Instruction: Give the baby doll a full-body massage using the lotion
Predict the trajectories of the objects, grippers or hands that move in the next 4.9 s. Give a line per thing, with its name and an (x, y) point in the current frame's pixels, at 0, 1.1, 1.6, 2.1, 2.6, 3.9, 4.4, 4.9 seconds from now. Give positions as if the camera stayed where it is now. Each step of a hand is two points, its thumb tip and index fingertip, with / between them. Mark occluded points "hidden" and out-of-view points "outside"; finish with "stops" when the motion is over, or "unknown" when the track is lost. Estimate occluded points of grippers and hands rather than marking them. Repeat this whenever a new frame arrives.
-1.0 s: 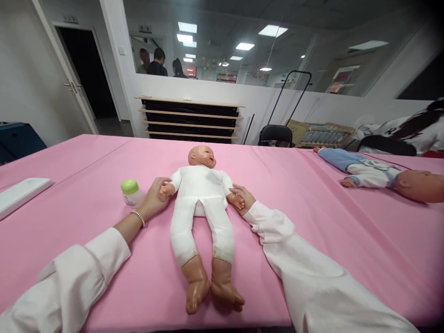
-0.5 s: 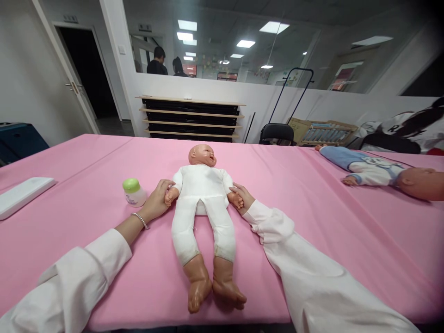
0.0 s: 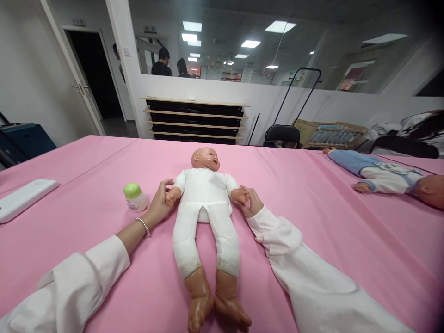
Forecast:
left hand: (175, 197)/(173, 183) (185, 169)/(186, 168) (184, 169)/(186, 167) (184, 172)/(175, 160) (172, 200)/(180, 187) (172, 201)/(180, 187) (184, 167)/(180, 164) (183, 168)/(185, 164)
right hand: (235, 197)/(240, 188) (228, 171)/(228, 168) (230, 168)/(228, 168) (228, 175)/(240, 163) (228, 183)/(229, 185) (233, 184)/(229, 188) (229, 169)/(234, 160) (228, 170)/(225, 164)

